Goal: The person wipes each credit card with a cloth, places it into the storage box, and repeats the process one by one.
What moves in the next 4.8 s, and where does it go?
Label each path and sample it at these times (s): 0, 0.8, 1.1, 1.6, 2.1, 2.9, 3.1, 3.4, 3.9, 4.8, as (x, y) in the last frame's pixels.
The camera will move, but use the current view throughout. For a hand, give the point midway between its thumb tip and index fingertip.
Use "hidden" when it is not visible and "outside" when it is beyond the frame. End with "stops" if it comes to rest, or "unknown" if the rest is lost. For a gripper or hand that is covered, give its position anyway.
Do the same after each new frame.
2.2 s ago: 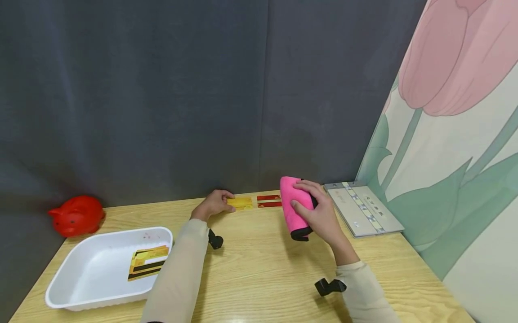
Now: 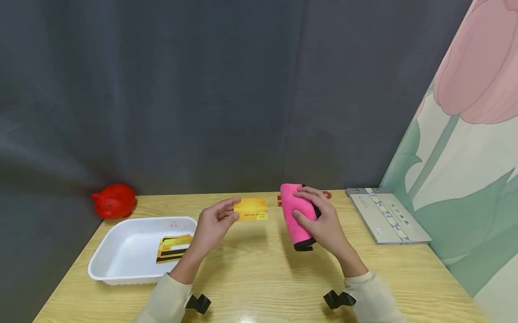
pink cloth with black trim: (298, 217) (283, 226) (274, 233) (272, 238) (281, 229) (297, 218) stops
yellow credit card: (250, 209) (259, 210) (254, 212) (249, 214) (260, 216) (257, 212) stops
left hand: (246, 208) (255, 211) (256, 211) (256, 213) (258, 215) (249, 214) stops
right hand: (300, 205) (283, 216) (273, 224) (270, 228) (281, 219) (299, 207) stops

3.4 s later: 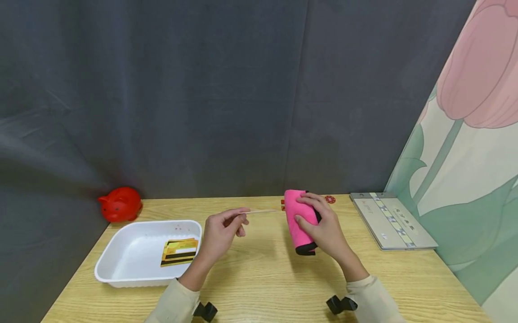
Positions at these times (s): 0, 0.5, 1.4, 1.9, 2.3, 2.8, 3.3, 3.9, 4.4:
pink cloth with black trim: (300, 222) (300, 223) (300, 221) (291, 228) (277, 237) (275, 241) (289, 230) (300, 222) (304, 220)
yellow credit card: (257, 212) (256, 210) (258, 213) (262, 217) (255, 220) (253, 220) (263, 217) (256, 211) (226, 209)
left hand: (253, 215) (251, 216) (254, 215) (259, 218) (262, 219) (262, 217) (260, 217) (249, 210) (219, 207)
right hand: (302, 210) (302, 211) (302, 210) (291, 217) (276, 229) (273, 232) (288, 220) (301, 211) (305, 209)

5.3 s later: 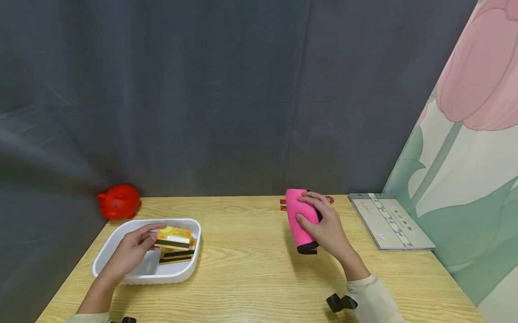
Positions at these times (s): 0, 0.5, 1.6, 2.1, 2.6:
pink cloth with black trim: (302, 221) (302, 222) (303, 221) (312, 216) (331, 208)
yellow credit card: (173, 238) (180, 241) (181, 246) stops
left hand: (168, 230) (180, 235) (173, 238) (206, 222) (280, 210)
right hand: (304, 209) (303, 210) (304, 208) (314, 203) (333, 195)

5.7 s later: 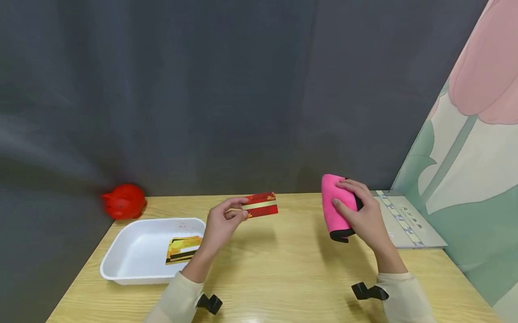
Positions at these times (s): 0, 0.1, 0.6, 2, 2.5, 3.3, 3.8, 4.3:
pink cloth with black trim: (338, 207) (337, 207) (322, 214) (280, 241) (303, 227) (310, 221) stops
red credit card: (260, 205) (259, 206) (261, 209) (257, 219) (272, 215) (264, 218) (262, 213) (260, 209)
left hand: (254, 207) (252, 208) (256, 210) (267, 217) (265, 215) (261, 219) (257, 214) (252, 208)
right hand: (340, 192) (339, 193) (325, 200) (278, 231) (302, 214) (311, 208) stops

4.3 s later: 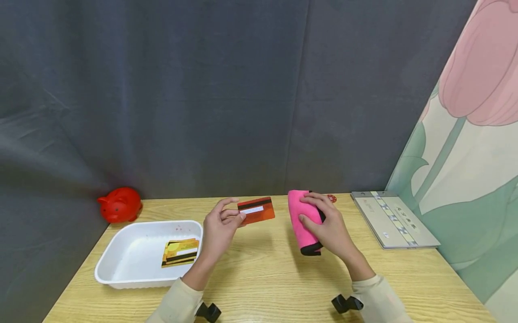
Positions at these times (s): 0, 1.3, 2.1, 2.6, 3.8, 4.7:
pink cloth with black trim: (305, 223) (293, 228) (277, 241) (285, 234) (305, 221) (306, 220)
red credit card: (256, 210) (263, 215) (254, 220) (261, 220) (214, 210) (168, 241)
left hand: (249, 209) (260, 217) (263, 219) (264, 219) (210, 211) (163, 240)
right hand: (306, 209) (292, 218) (275, 232) (283, 225) (306, 210) (308, 207)

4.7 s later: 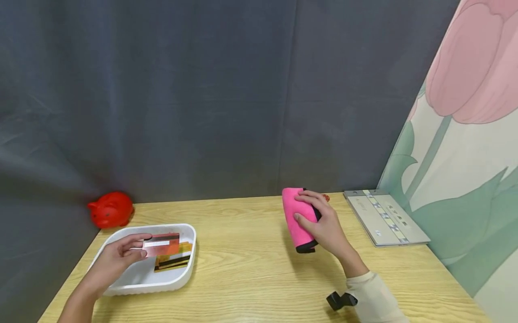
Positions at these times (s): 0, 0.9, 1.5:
red credit card: (161, 245) (175, 250) (176, 246)
left hand: (155, 245) (174, 244) (171, 239)

